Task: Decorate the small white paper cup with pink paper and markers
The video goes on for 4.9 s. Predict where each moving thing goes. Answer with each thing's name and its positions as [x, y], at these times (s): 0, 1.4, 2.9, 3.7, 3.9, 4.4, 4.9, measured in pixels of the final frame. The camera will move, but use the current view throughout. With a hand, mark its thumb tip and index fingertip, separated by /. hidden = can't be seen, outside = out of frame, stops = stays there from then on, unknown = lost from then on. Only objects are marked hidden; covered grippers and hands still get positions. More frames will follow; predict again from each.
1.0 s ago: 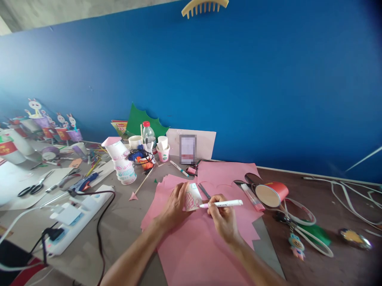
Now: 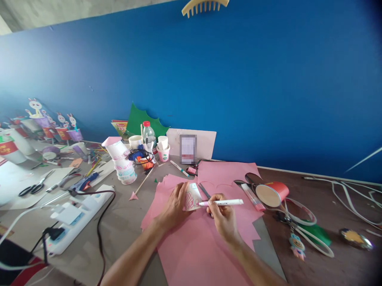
right hand: [207, 199]/[210, 206] [209, 195]/[211, 203] [209, 194]/[212, 201] [208, 196]/[211, 204] [208, 197]/[210, 205] [212, 193]/[215, 201] [216, 191]/[212, 188]

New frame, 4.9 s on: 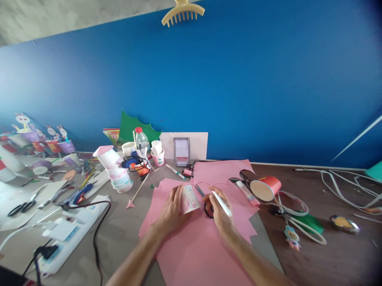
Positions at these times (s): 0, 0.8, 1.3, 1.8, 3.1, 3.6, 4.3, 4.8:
white marker with pink tip: [221, 203] [209, 208] [211, 207] [211, 210] [211, 212] [210, 211] [212, 207] [210, 206]
left hand: [187, 210]/[183, 185] [188, 207]/[181, 184] [190, 212]/[180, 185] [189, 214]/[181, 187] [193, 219]/[185, 186] [192, 218]/[187, 188] [196, 216]/[188, 188] [194, 214]/[187, 189]
right hand: [211, 192]/[208, 189] [203, 205]/[199, 194] [205, 203]/[201, 193] [205, 204]/[200, 194] [205, 205]/[200, 197] [204, 204]/[199, 197] [205, 202]/[205, 189] [204, 201]/[204, 190]

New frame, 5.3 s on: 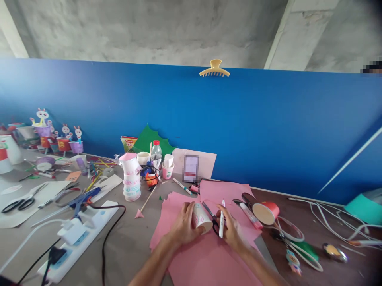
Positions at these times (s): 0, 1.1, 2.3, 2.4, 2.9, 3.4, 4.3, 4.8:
small white paper cup with pink drawings: [202, 218] [202, 218] [196, 209] [196, 210] [199, 212] stops
white marker with pink tip: [222, 219] [220, 225] [219, 229] [218, 229] [219, 228] [225, 223] [237, 211] [231, 219]
left hand: [202, 229]/[197, 203] [204, 228]/[197, 204] [195, 213]/[186, 195] [196, 215]/[188, 195] [200, 218]/[192, 196] [204, 219]/[193, 197] [199, 222]/[193, 198] [199, 224]/[196, 200]
right hand: [216, 219]/[215, 206] [221, 224]/[215, 209] [220, 228]/[210, 211] [221, 230]/[210, 211] [221, 226]/[213, 210] unknown

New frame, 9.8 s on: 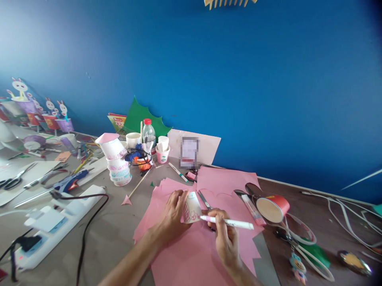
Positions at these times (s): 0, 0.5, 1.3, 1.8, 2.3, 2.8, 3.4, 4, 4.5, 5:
white marker with pink tip: [227, 222] [228, 219] [227, 219] [228, 218] [228, 218] [225, 220] [218, 223] [213, 225] [210, 228] [223, 231]
left hand: [188, 215]/[190, 191] [187, 217]/[190, 191] [188, 216]/[190, 190] [188, 217]/[189, 191] [188, 216]/[189, 191] [189, 216]/[189, 190] [192, 220]/[190, 192] [198, 225]/[189, 190] [196, 222]/[186, 188] [192, 216]/[190, 190]
right hand: [219, 214]/[209, 220] [220, 211]/[210, 217] [220, 211]/[210, 217] [220, 211]/[210, 217] [221, 210]/[212, 221] [215, 208]/[211, 202] [208, 214]/[205, 205] [207, 218]/[202, 206] [209, 219]/[199, 210] [213, 224]/[204, 212]

